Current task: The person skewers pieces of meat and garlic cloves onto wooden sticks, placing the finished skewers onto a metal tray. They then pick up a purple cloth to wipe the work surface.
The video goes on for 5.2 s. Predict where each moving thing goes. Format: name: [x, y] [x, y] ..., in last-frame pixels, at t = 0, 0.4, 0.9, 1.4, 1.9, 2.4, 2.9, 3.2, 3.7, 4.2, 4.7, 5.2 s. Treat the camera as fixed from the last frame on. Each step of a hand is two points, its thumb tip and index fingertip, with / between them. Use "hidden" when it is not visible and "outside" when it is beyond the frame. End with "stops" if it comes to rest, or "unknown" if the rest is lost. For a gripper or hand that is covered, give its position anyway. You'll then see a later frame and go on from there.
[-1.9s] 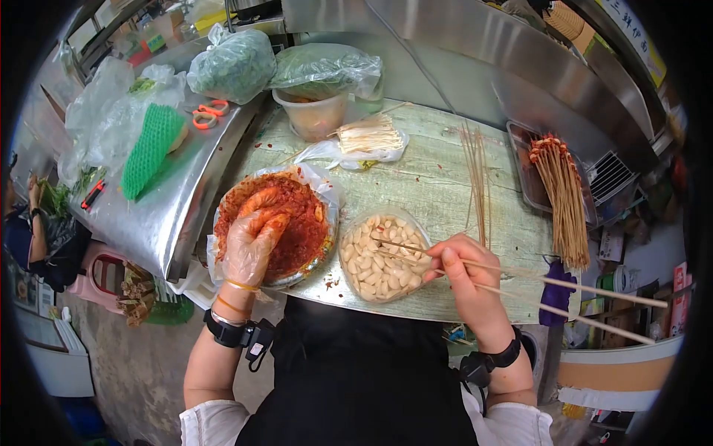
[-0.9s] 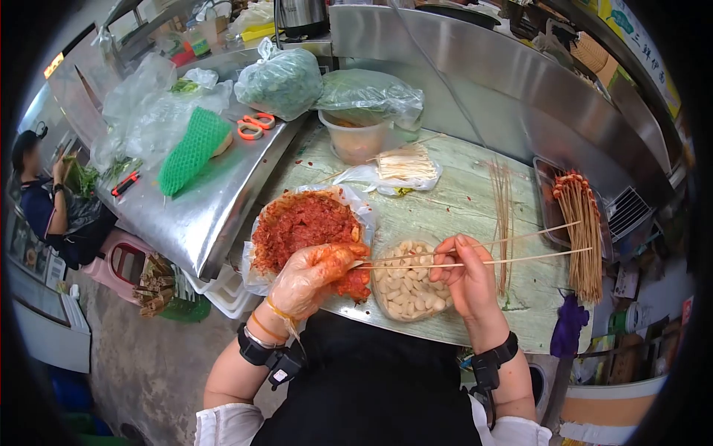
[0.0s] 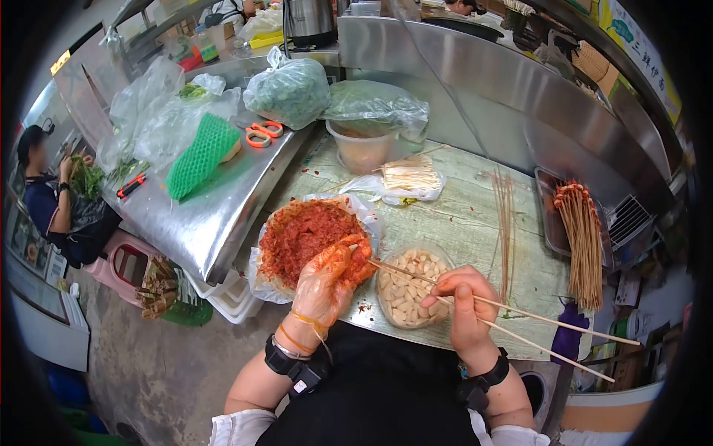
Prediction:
pair of wooden skewers: [481, 310] [470, 318] [444, 334] [441, 339] [428, 331] [430, 310] [595, 217] [589, 238] hidden hidden hidden hidden
piece of marinated meat: [359, 263] [358, 261] [353, 257] [348, 256] [335, 253] [325, 245] [584, 158] hidden hidden hidden hidden hidden
left hand: [341, 253]/[355, 239] [341, 253]/[355, 239] [338, 253]/[344, 237] [332, 251]/[341, 237] [329, 247]/[331, 233] [323, 245]/[323, 231] [312, 240]/[308, 221] [316, 239]/[314, 222] [327, 245]/[327, 233] stops
right hand: [463, 288]/[445, 289] [446, 294]/[431, 293] [412, 313]/[406, 303] [394, 310]/[396, 303] [383, 298]/[380, 294] [387, 277]/[386, 274] [602, 237]/[597, 223] [605, 229]/[597, 225] [511, 238]/[520, 236] [526, 237]/[529, 242] [517, 233]/[523, 243] [506, 236]/[509, 242]

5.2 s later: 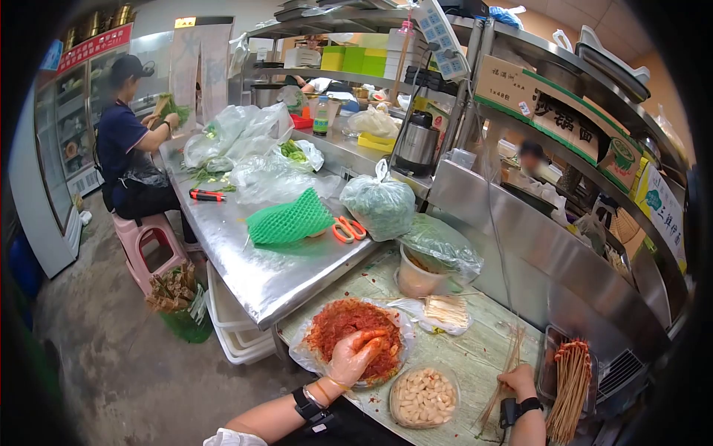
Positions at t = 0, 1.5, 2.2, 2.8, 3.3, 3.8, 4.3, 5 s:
pair of wooden skewers: [502, 379] [503, 397] [487, 421] [495, 416] [491, 418] [509, 408] [493, 409] [496, 397]
piece of marinated meat: hidden hidden hidden [343, 314] [366, 325] [376, 328] [382, 341] [382, 346]
left hand: [377, 344]/[383, 335] [341, 329]/[345, 323] [341, 320]/[338, 315] [350, 302]/[351, 306] [369, 327]/[376, 317] [375, 337]/[385, 332] [386, 342]/[392, 338] [380, 347]/[387, 342]
right hand: [505, 376]/[506, 381] [497, 390]/[485, 395] [462, 406]/[456, 408] [482, 405]/[474, 406] [498, 403]/[479, 409] [506, 392]/[487, 398] [463, 388]/[456, 391] [462, 381]/[449, 396]

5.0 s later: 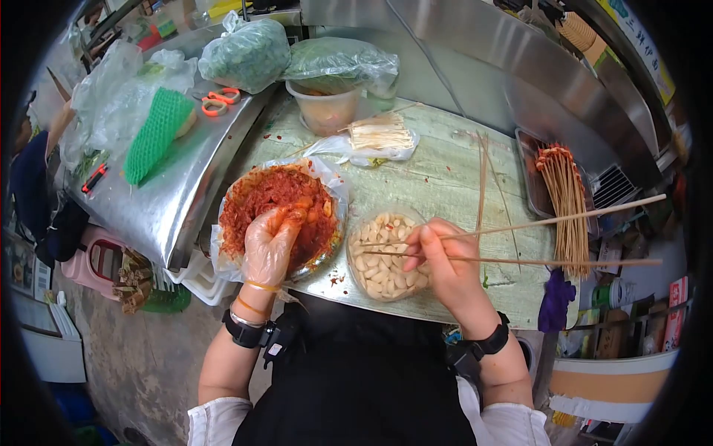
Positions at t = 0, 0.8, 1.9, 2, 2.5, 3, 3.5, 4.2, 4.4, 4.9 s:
pair of wooden skewers: [485, 245] [467, 302] [446, 310] [440, 312] [410, 316] [394, 322] [400, 322] [385, 325] [381, 330] [379, 329]
piece of marinated meat: [301, 216] [320, 236] [317, 228] [316, 228] [306, 225] [297, 219] [289, 212] stops
left hand: [297, 219]/[305, 208] [310, 227]/[320, 210] [295, 220]/[311, 199] [294, 220]/[310, 198] [290, 220]/[300, 203] [286, 217]/[293, 203] [279, 215]/[282, 201] [281, 211]/[284, 195] [283, 214]/[287, 198] [286, 217]/[289, 202]
right hand: [423, 232]/[415, 257] [417, 275]/[405, 269] [399, 282]/[390, 276] [395, 283]/[384, 276] [360, 283]/[355, 274] [343, 284]/[341, 277] [333, 275]/[337, 252] [348, 281]/[341, 272] [350, 277]/[345, 267] [336, 271]/[332, 261]

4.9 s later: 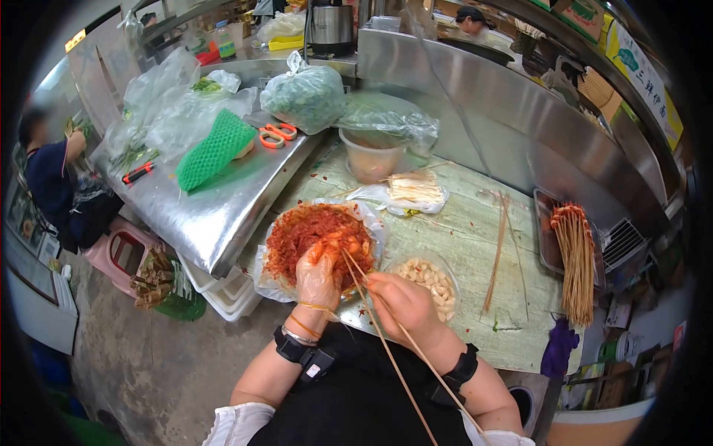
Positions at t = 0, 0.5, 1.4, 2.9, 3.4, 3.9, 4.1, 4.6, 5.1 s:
pair of wooden skewers: [405, 348] [416, 332] [438, 321] hidden hidden hidden hidden hidden hidden
pair of wooden skewers: hidden hidden hidden hidden hidden [556, 237] [591, 251] [516, 294] [518, 305]
piece of marinated meat: [339, 249] [325, 239] [335, 247] hidden hidden hidden hidden hidden hidden
left hand: [334, 248]/[338, 236] [322, 241]/[317, 223] [334, 247]/[322, 222] [324, 250]/[313, 231] [326, 253]/[318, 233] [325, 255]/[316, 235] [326, 255]/[319, 235] [305, 231]/[307, 217] [290, 242]/[287, 237]
right hand: [375, 297]/[375, 287] [381, 309]/[379, 291] [405, 296]/[403, 273] [549, 241]/[544, 242] [511, 251]/[513, 252] [554, 239]/[553, 244] [575, 244]/[571, 246] [465, 290]/[455, 294] [511, 283]/[492, 294]

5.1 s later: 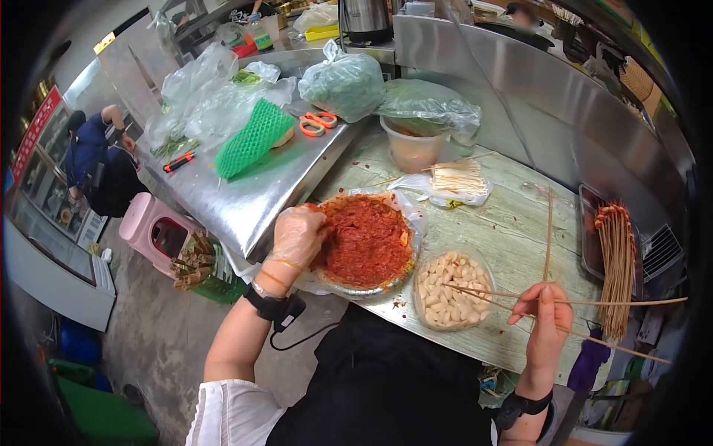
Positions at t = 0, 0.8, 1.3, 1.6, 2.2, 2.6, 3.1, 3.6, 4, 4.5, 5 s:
pair of wooden skewers: [551, 312] [545, 317] [546, 318] [546, 321] [556, 313] [542, 305] [541, 287] [545, 309] [495, 334] [514, 324] [487, 332]
piece of marinated meat: hidden hidden hidden [354, 230] [364, 230] [377, 249] [380, 249] [380, 249] [396, 260] [394, 251] [394, 251]
left hand: [327, 230]/[323, 224] [340, 228]/[338, 226] [345, 227]/[345, 218] [356, 230]/[359, 228] [364, 230]/[371, 223] [377, 239]/[384, 236] [374, 241]/[381, 236] [374, 236]/[386, 234] [384, 245]/[399, 239] [376, 242]/[387, 231] [378, 245]/[389, 231]
right hand: [547, 287]/[527, 298] [531, 291]/[515, 303] [530, 293]/[514, 304] [535, 294]/[516, 305] [547, 284]/[525, 288] [514, 280]/[494, 292] [510, 266]/[491, 280] [519, 281]/[497, 291] [461, 299]/[451, 292] [500, 298]/[477, 296] [470, 307]/[458, 301]

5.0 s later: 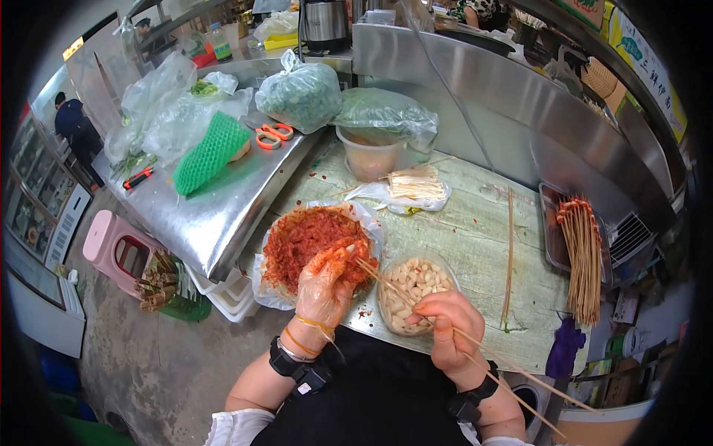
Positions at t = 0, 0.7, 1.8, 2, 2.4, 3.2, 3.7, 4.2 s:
pair of wooden skewers: [457, 337] [442, 343] [390, 332] [395, 336] [392, 340] [432, 315] [449, 304] [615, 250]
piece of marinated meat: [355, 263] [350, 266] [337, 252] [336, 255] [322, 246] [326, 249] [333, 249] [610, 196]
left hand: [340, 258]/[349, 243] [334, 259]/[343, 247] [333, 254]/[340, 244] [333, 255]/[339, 245] [320, 247]/[319, 234] [327, 251]/[313, 227] [315, 249]/[304, 226] [302, 255]/[290, 231]
right hand: [436, 314]/[424, 309] [411, 315]/[400, 311] [384, 313]/[376, 300] [381, 305]/[373, 287] [379, 321]/[373, 312] [407, 303]/[412, 275] [436, 289]/[424, 283] [620, 253]/[616, 240]

